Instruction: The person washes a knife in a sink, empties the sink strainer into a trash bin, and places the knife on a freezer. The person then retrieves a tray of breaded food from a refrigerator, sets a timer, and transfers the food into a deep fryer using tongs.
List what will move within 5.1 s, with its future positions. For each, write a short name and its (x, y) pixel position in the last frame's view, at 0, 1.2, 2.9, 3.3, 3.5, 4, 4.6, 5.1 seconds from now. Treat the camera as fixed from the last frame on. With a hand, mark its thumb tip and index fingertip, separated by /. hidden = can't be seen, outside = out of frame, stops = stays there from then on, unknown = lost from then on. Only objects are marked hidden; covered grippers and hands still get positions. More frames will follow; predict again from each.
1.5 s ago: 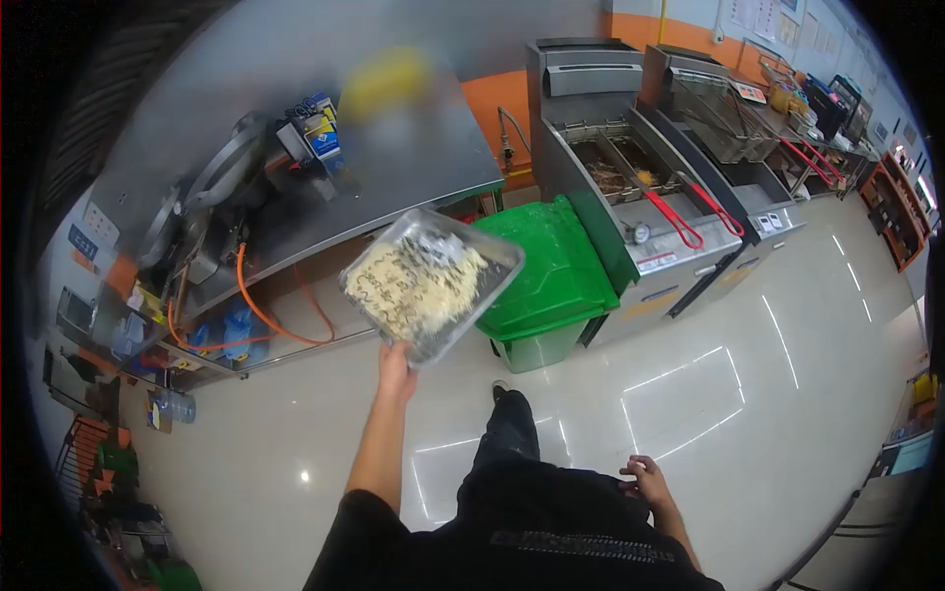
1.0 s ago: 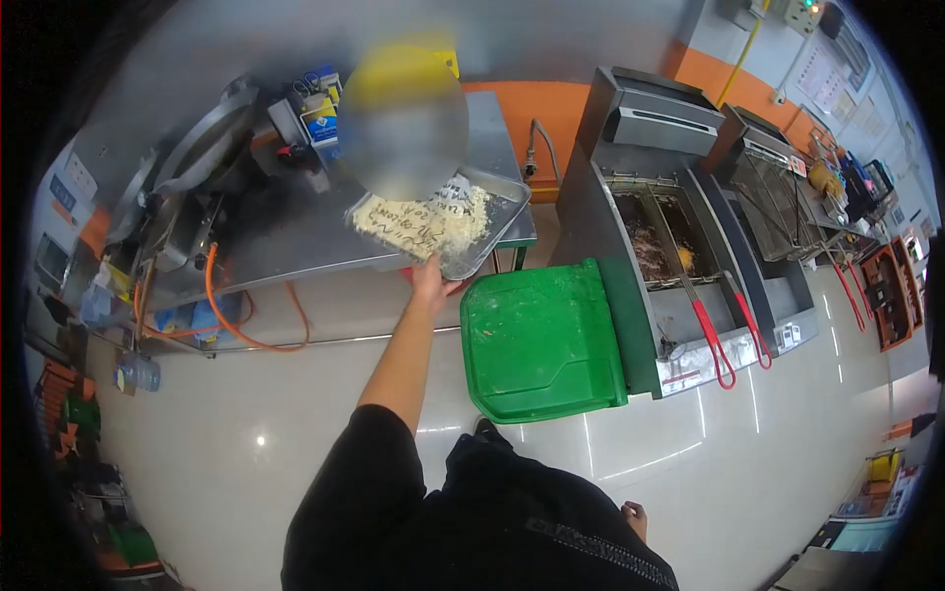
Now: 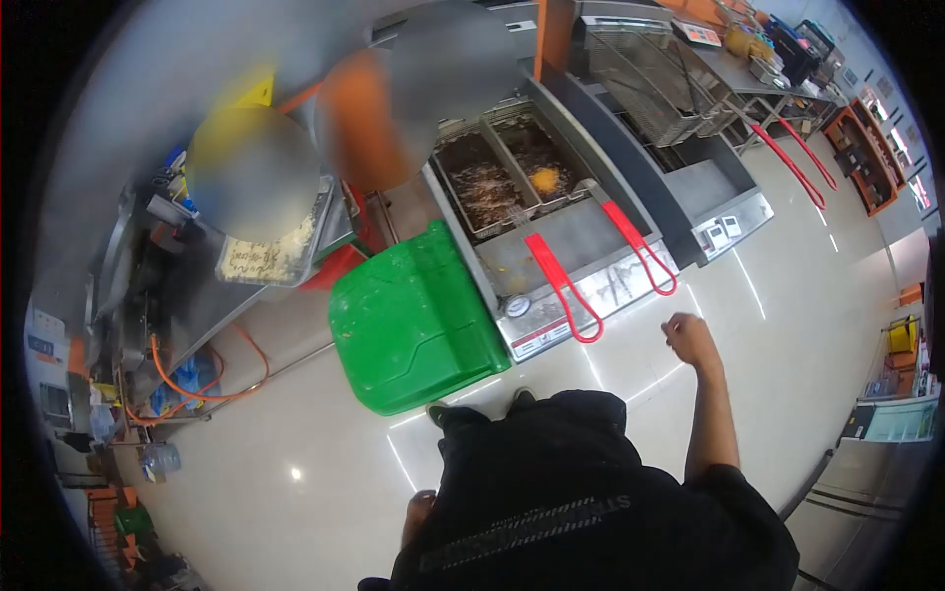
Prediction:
left hand: (437, 496)/(436, 492) (439, 472)/(438, 467) unknown
right hand: (665, 324)/(671, 335) outside unknown

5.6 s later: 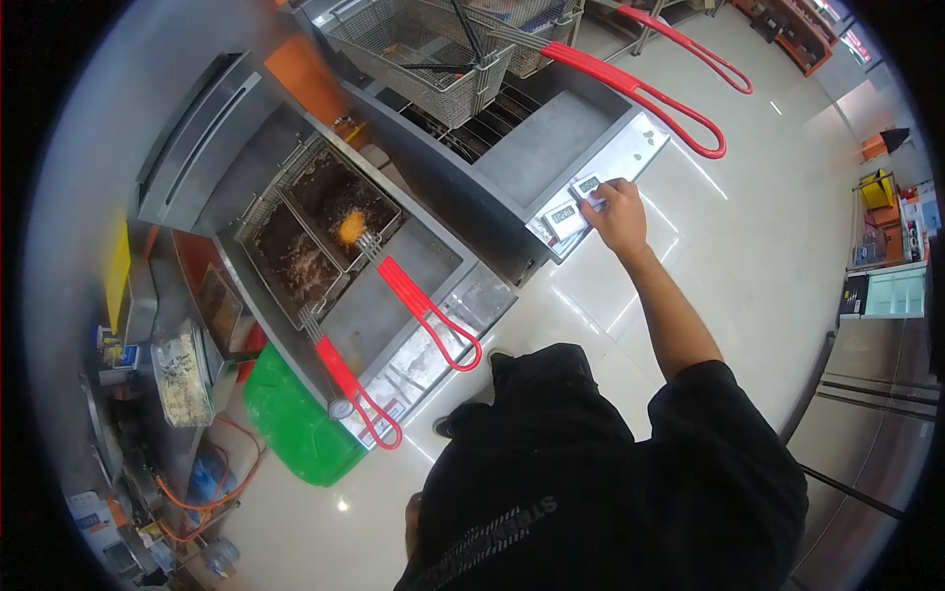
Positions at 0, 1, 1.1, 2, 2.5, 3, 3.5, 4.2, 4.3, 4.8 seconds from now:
small white digital timer: (589, 191) (589, 190) (589, 190) (564, 182) (475, 301) stops
black tongs: (468, 30) (468, 30) (468, 30) (468, 30) (468, 30) (468, 30) (468, 30) outside outside (419, 1)
left hand: (424, 492)/(428, 489) (426, 492)/(430, 489) (427, 491)/(431, 488) (438, 505)/(441, 501) (449, 510)/(451, 508) (446, 506)/(444, 501) (446, 504)/(448, 501) (480, 515)/(483, 512) (479, 517)/(482, 515) (369, 517)/(370, 514)
right hand: (587, 204)/(599, 197) (595, 190)/(635, 202) (595, 192)/(636, 204) (540, 208)/(553, 171) (468, 292)/(467, 265) (558, 101)/(571, 120) (472, 2)/outside (465, 33)/(469, 13) (455, 26)/(449, 2) (434, 43)/outside

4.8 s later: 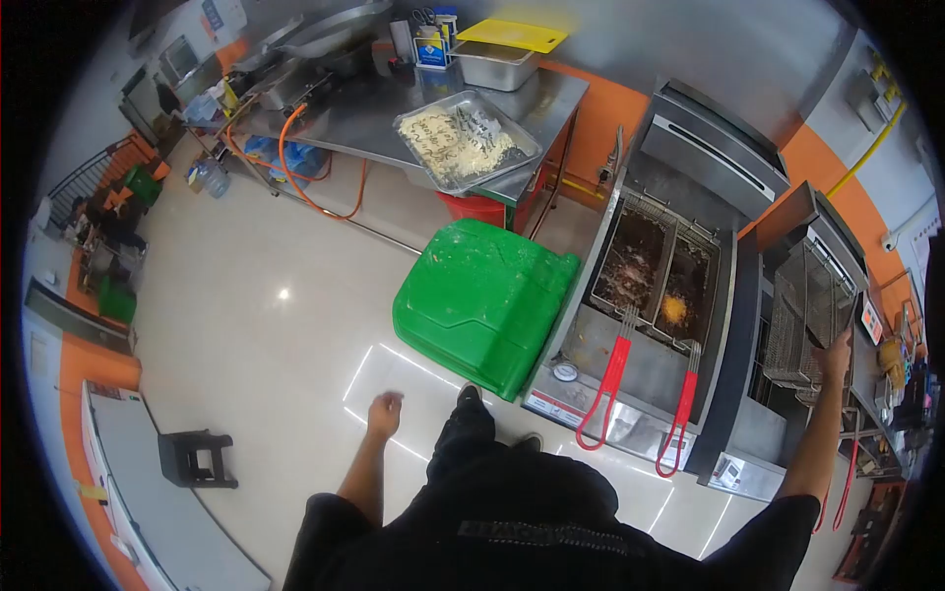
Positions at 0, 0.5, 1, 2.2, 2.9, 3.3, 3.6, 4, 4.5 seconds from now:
metal tray of breadcrumbs: (465, 140) (465, 138) (466, 140) (448, 152) stops
black tongs: (842, 328) (860, 306) (723, 295) (455, 169) (436, 158) (438, 152) (436, 149) (440, 154) (443, 146)
clear plastic wrap with handwriting: (449, 143) (450, 142) (434, 132) (424, 137) stops
left hand: (399, 398)/(400, 397) (468, 172)/(465, 171) (448, 161)/(439, 138) (391, 172)/(389, 145) (396, 168)/(395, 139) (395, 165)/(393, 139) (399, 168)/(397, 142) (408, 170)/(406, 142) (398, 167)/(394, 141)
right hand: (819, 347)/(849, 328) (834, 360)/(853, 364) (686, 359)/(719, 350) (476, 196)/(478, 154) (457, 186)/(451, 159) (459, 177)/(453, 155) (457, 173)/(451, 152) (455, 177)/(452, 154) (459, 164)/(461, 147)

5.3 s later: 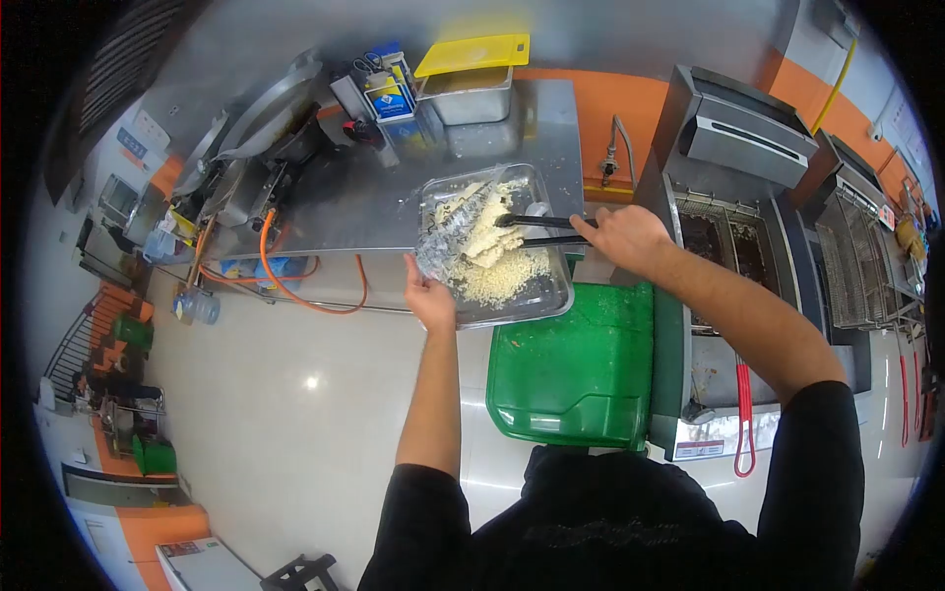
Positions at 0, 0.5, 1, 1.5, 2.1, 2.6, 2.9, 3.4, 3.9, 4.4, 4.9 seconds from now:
metal tray of breadcrumbs: (493, 245) (514, 238) (519, 208) stops
black tongs: (549, 230) (573, 245) (557, 210) (580, 242) (567, 223) (588, 248) (589, 241) (580, 230) (565, 244) (561, 237) (573, 232)
clear plastic wrap with handwriting: (450, 232) (473, 224) (477, 197) (480, 206) stops
breaded fillet: (490, 236) (511, 238) (515, 213) (531, 238) (547, 242) (540, 242) (536, 215) (531, 205) (521, 199) (513, 185) (531, 178)
left hand: (431, 282)/(408, 255) (456, 261)/(431, 239) (470, 233)/(445, 211) (469, 253)/(457, 229) (457, 437)/(456, 426) (472, 463)/(471, 458) (472, 468)/(471, 463) (472, 468)/(470, 466) (471, 467)/(470, 464) (477, 472)/(476, 468) (477, 476)/(476, 471)
right hand: (609, 240)/(583, 219) (627, 262)/(609, 240) (602, 222)/(593, 208) (632, 256)/(610, 230) (589, 260)/(590, 255) (629, 275)/(630, 259) (616, 268)/(623, 250) (607, 259)/(609, 247) (593, 281)/(597, 252) (587, 280)/(595, 250) (596, 276)/(600, 255)

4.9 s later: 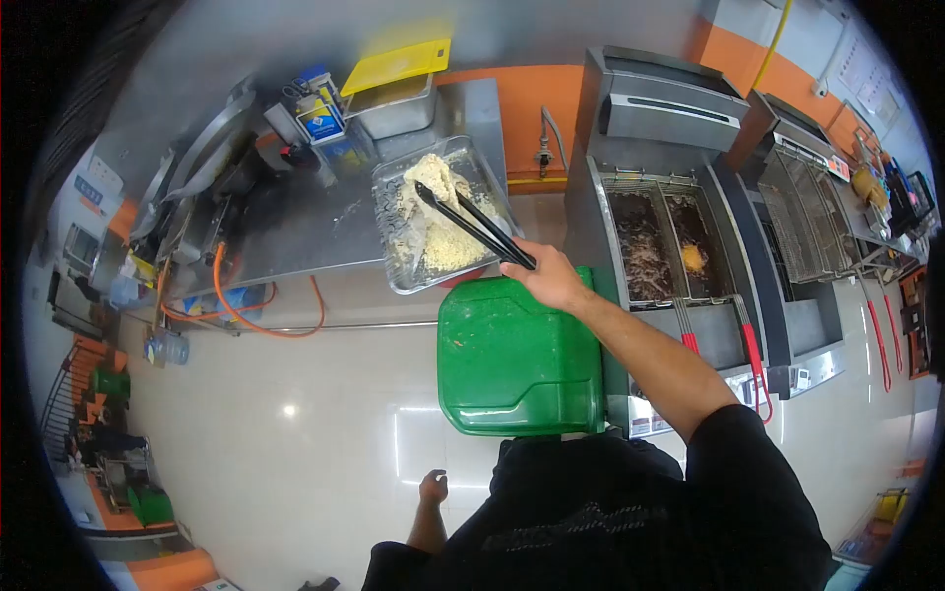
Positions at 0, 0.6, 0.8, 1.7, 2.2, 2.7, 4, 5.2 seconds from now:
black tongs: (480, 228) (502, 222) (512, 222) (536, 196) (714, 185) (732, 226) (753, 211) (556, 166)
breaded fillet: (433, 182) (440, 181) (443, 181) (471, 164) (666, 153) (699, 208) (684, 217) (684, 217)
left hand: (445, 476)/(444, 472) (455, 482)/(454, 478) (464, 486)/(462, 482) (483, 503)/(481, 498) (484, 500)/(481, 496) (484, 501)/(482, 496) (491, 501)/(488, 498) (470, 497)/(468, 494)
right hand: (507, 266)/(512, 246) (522, 262)/(523, 250) (533, 261)/(535, 242) (552, 233)/(547, 243) (729, 222)/(722, 224) (747, 251)/(752, 240) (775, 243)/(779, 216) (604, 205)/(610, 159)

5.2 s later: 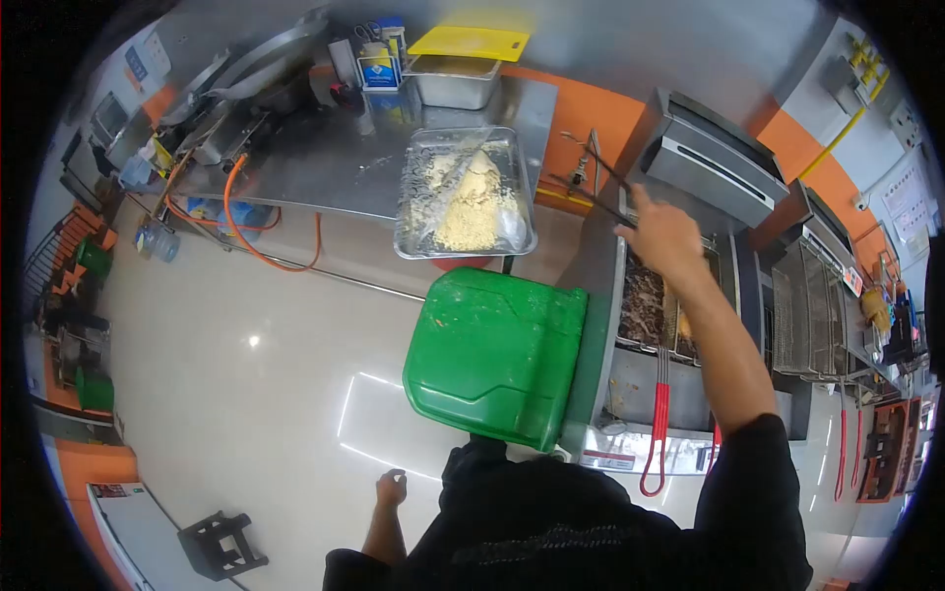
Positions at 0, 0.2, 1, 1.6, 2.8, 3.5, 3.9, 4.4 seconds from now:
black tongs: (594, 183) (526, 190) (490, 178) (482, 179) (515, 162) (503, 163) (496, 190) (500, 192)
breaded fillet: (480, 174) (480, 174) (475, 176) (477, 177) (477, 174) (476, 178) (480, 194) (478, 195)
left hand: (404, 477)/(402, 473) (396, 480)/(395, 476) (388, 473)/(387, 469) stops
right hand: (626, 234)/(646, 194) (566, 218)/(565, 179) (542, 191)/(529, 172) (525, 191)/(514, 175) (557, 179)/(555, 152) (544, 182)/(534, 150) (541, 205)/(530, 169) (552, 207)/(540, 166)

